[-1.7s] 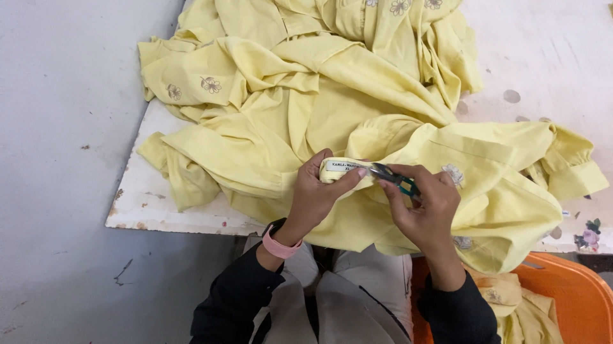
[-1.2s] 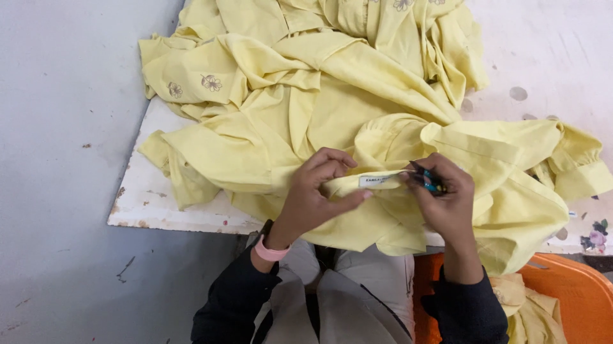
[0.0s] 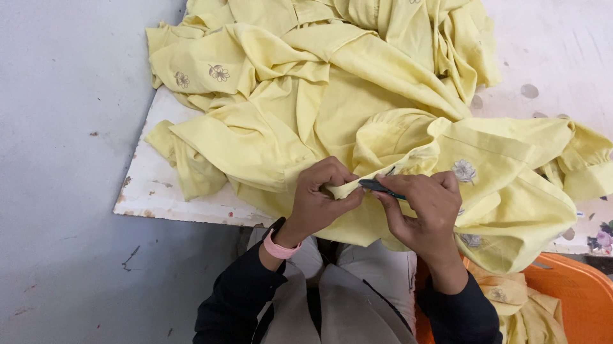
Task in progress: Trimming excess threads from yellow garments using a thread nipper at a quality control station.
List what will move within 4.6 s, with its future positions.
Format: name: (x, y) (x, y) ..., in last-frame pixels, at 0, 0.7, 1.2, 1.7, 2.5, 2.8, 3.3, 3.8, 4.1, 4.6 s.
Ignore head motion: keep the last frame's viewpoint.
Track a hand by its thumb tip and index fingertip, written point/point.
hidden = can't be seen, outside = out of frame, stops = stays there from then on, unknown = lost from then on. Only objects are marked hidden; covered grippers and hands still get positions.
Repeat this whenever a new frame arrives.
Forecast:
black and teal thread nipper: (381, 188) (464, 179) (512, 100) (437, 95) (415, 90) (403, 114) (412, 87) (385, 98) (385, 97) (407, 101)
yellow flower-embroidered blouse: (460, 182) (353, 146) (352, 132) (350, 145) (358, 133) stops
left hand: (366, 189)/(339, 196) (72, 104)/(111, 36) (180, 18)/outside (393, 162)/(394, 114) (358, 100)/(339, 106) (354, 107)/(333, 121) (349, 110)/(324, 125) (350, 112)/(320, 123) (348, 112)/(317, 122) (351, 116)/(316, 116)
right hand: (375, 184)/(376, 176) (444, 167)/(474, 136) (475, 102)/(498, 90) (400, 96)/(402, 84) (386, 84)/(391, 77) (376, 103)/(378, 92) (389, 91)/(404, 69) (385, 97)/(385, 88) (384, 96)/(385, 90) (380, 91)/(384, 85)

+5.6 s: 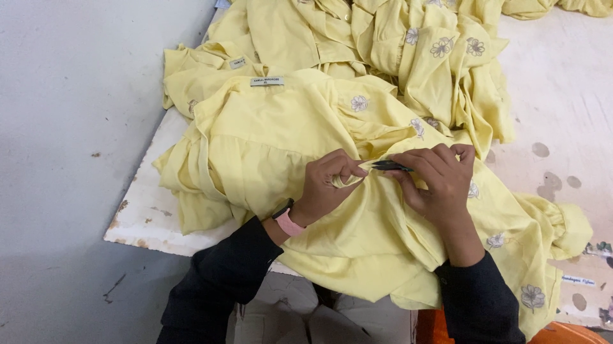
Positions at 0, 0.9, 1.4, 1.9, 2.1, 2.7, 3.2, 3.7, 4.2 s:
black and teal thread nipper: (391, 166) (411, 199) (418, 204) (411, 193) (413, 170) (476, 220) (491, 292) (478, 301) (465, 307)
yellow flower-embroidered blouse: (369, 191) (371, 178) (370, 176) (369, 176) (365, 183) (371, 193) (392, 223) (415, 234) (455, 249)
left hand: (370, 173)/(339, 186) (364, 192)/(356, 207) (369, 205)/(361, 218) (376, 216)/(361, 229) (388, 234)/(376, 242) (337, 268)/(320, 250) (343, 268)/(345, 263) (371, 191)/(356, 200) (406, 282)/(394, 240)
right hand: (388, 163)/(392, 158) (401, 198)/(413, 192) (409, 197)/(423, 199) (408, 182)/(433, 216) (386, 175)/(415, 150) (463, 206)/(461, 206) (478, 281)/(472, 271) (481, 299)/(464, 281) (435, 281)/(445, 269)

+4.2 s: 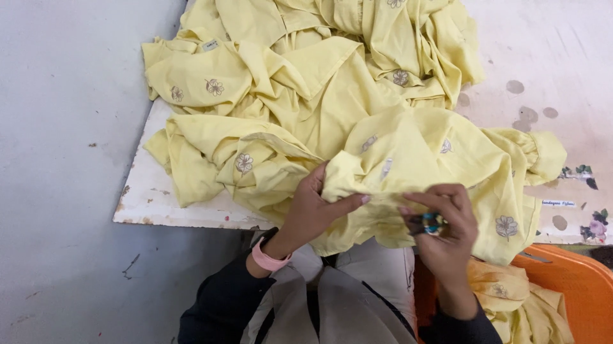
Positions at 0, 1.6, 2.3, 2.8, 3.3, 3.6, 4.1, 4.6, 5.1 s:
black and teal thread nipper: (428, 224) hidden hidden (386, 155) (379, 164) (396, 154) (505, 141) (429, 159) (358, 175)
yellow flower-embroidered blouse: (412, 172) (412, 162) (414, 157) (428, 156) (438, 152) (449, 159) (327, 125) (389, 110) (416, 131)
left hand: (368, 204)/(358, 173) (282, 139)/(280, 122) (292, 113)/(290, 120) (341, 154)/(350, 142) (345, 159)/(351, 148) (337, 161)/(347, 147) (47, 29)/(49, 35) (219, 18)/(213, 6) (328, 169)/(330, 151)

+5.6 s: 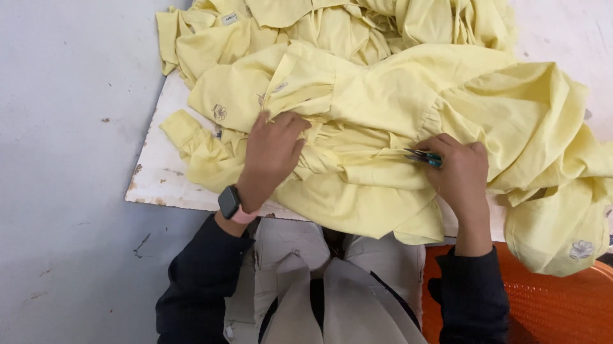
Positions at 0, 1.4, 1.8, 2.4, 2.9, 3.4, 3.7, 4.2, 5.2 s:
black and teal thread nipper: (425, 158) (401, 188) (379, 176) (387, 179) (412, 175) (406, 203) (412, 216) (373, 187) (448, 98)
yellow flower-embroidered blouse: (431, 119) (427, 128) (431, 127) (428, 127) (427, 126) (427, 128) (427, 131) (427, 134) (431, 159)
left hand: (304, 139)/(309, 127) (341, 162)/(338, 150) (343, 168)/(337, 152) (342, 170)/(337, 154) (352, 192)/(326, 169) (351, 206)/(336, 210) (353, 259)/(334, 250) (301, 115)/(292, 93) (334, 149)/(341, 126)
right hand: (424, 167)/(418, 150) (387, 190)/(391, 177) (386, 175)/(386, 169) (383, 175)/(381, 165) (384, 169)/(387, 173) (377, 204)/(383, 181) (376, 210)/(384, 207) (361, 203)/(354, 170) (395, 94)/(401, 90)

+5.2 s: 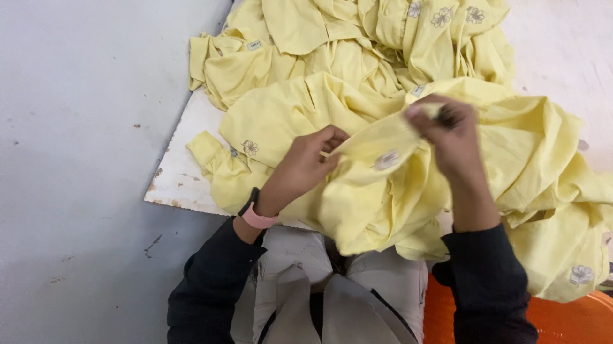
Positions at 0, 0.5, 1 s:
black and teal thread nipper: (446, 118) (537, 94) (601, 76)
yellow flower-embroidered blouse: (431, 172) (408, 118) (416, 136)
left hand: (343, 159)/(350, 139) (200, 70)/(206, 55) (280, 92)/(277, 72)

